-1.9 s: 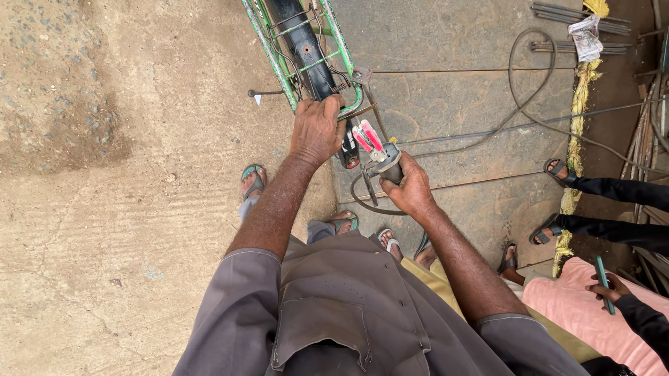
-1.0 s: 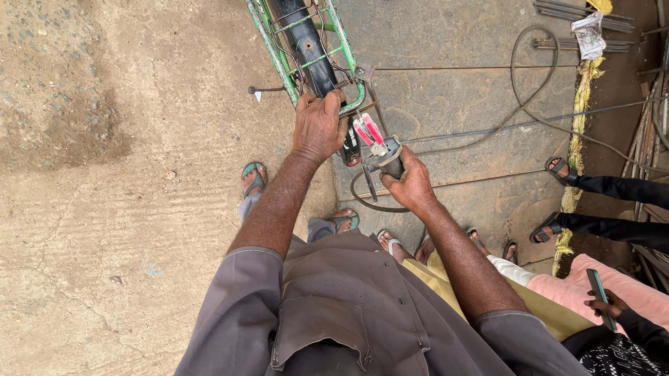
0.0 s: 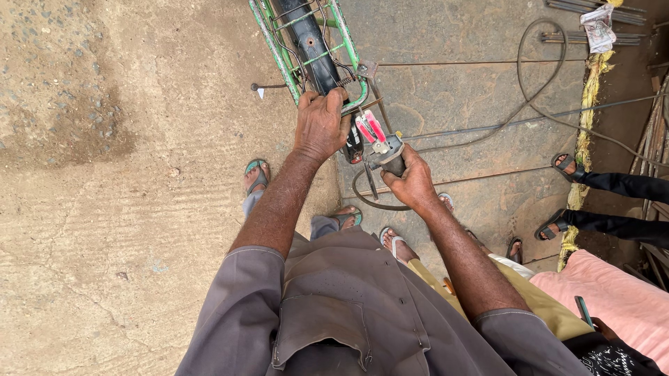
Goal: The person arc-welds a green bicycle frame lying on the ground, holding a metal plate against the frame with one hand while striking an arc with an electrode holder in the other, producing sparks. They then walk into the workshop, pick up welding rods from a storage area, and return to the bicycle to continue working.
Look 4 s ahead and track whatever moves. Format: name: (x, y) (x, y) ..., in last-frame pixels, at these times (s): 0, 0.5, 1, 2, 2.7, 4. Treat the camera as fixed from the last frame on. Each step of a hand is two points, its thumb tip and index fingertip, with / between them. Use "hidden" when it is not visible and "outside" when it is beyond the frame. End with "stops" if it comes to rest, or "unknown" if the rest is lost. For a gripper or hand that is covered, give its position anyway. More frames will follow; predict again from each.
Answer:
electrode holder with red jaws and cable: (387, 154) (391, 155) (387, 157) (385, 154) (385, 153) (394, 189)
right hand: (380, 171)/(387, 146) (379, 171)/(386, 144) (378, 173)/(386, 144) (376, 171)/(384, 143) (376, 170)/(384, 141) (380, 203)/(388, 182)

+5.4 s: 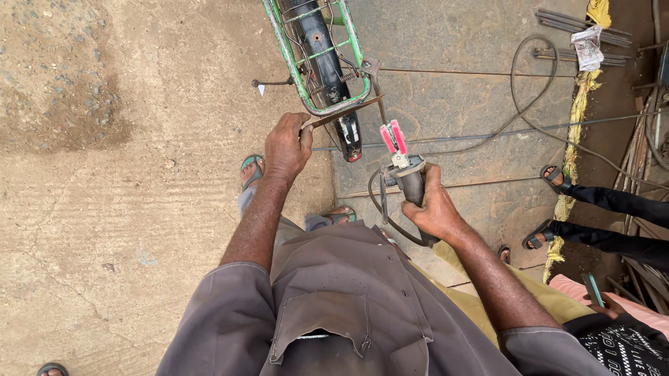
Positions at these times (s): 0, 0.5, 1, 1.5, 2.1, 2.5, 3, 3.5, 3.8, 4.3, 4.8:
electrode holder with red jaws and cable: (407, 175) (415, 158) (400, 157) (409, 140) (404, 129) (402, 128) (403, 128) (401, 129) (400, 129) (400, 129) (405, 130)
left hand: (308, 128)/(306, 118) (423, 265)/(428, 248) (441, 260)/(432, 250) (324, 151)/(317, 144) (317, 123)/(314, 112) stops
right hand: (404, 200)/(418, 168) (412, 175)/(406, 151) (404, 187)/(411, 146) (417, 166)/(422, 129) (412, 152)/(412, 117) (411, 151)/(411, 117) (411, 151)/(411, 117) (411, 152)/(410, 118) (409, 153)/(409, 118) (410, 153)/(409, 119) (414, 155)/(415, 119)

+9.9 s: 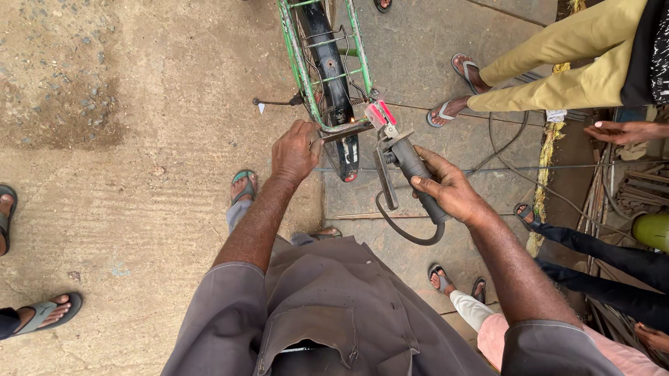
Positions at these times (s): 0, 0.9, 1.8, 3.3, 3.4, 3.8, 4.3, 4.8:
left hand: (320, 144)/(318, 128) (313, 136)/(313, 123) (325, 138)/(322, 123) (326, 138)/(323, 126) (326, 138)/(323, 125) (325, 138)/(322, 127) (328, 138)/(325, 125) (329, 132)/(328, 118)

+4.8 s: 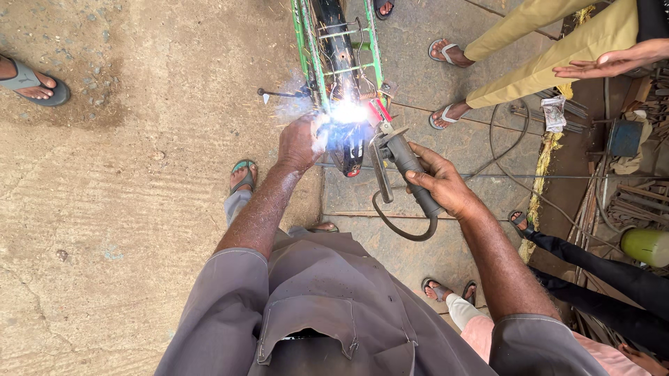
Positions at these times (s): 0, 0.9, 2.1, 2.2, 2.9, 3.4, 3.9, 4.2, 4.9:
electrode holder with red jaws and cable: (401, 155) (402, 158) (410, 172) (410, 178) (387, 219) (377, 232) (351, 219) (348, 210) (406, 256)
left hand: (332, 127)/(331, 113) (326, 136)/(323, 120) (321, 139)/(313, 123) (317, 143)/(309, 128) (377, 212)/(386, 220) (373, 233)/(376, 242) (345, 219)/(350, 227) (352, 218)/(361, 220) (388, 284)/(398, 265)
right hand: (406, 175)/(409, 145) (407, 180)/(410, 149) (415, 196)/(419, 165) (417, 203)/(419, 173) (379, 256)/(401, 217) (358, 278)/(395, 233) (335, 273)/(372, 219) (338, 266)/(371, 209) (378, 298)/(419, 254)

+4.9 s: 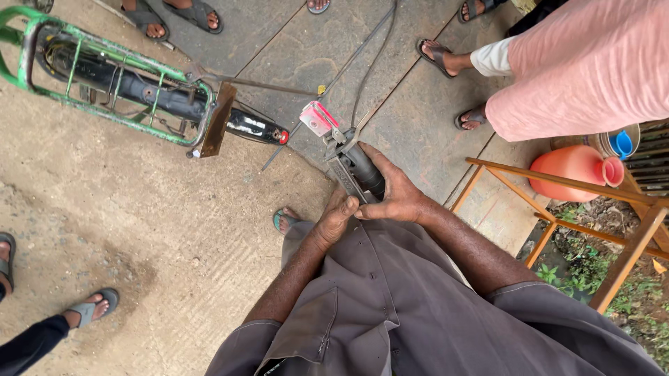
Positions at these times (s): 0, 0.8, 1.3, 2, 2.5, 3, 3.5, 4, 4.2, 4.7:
electrode holder with red jaws and cable: (351, 159) (542, 42) (534, 26) outside outside outside outside outside outside outside
left hand: (353, 197)/(363, 166) (372, 121)/(372, 114) (403, 18)/(398, 14) outside outside outside outside outside outside outside
right hand: (360, 213)/(361, 145) (579, 58)/(523, 45) (567, 17)/(518, 27) outside outside outside outside outside outside outside

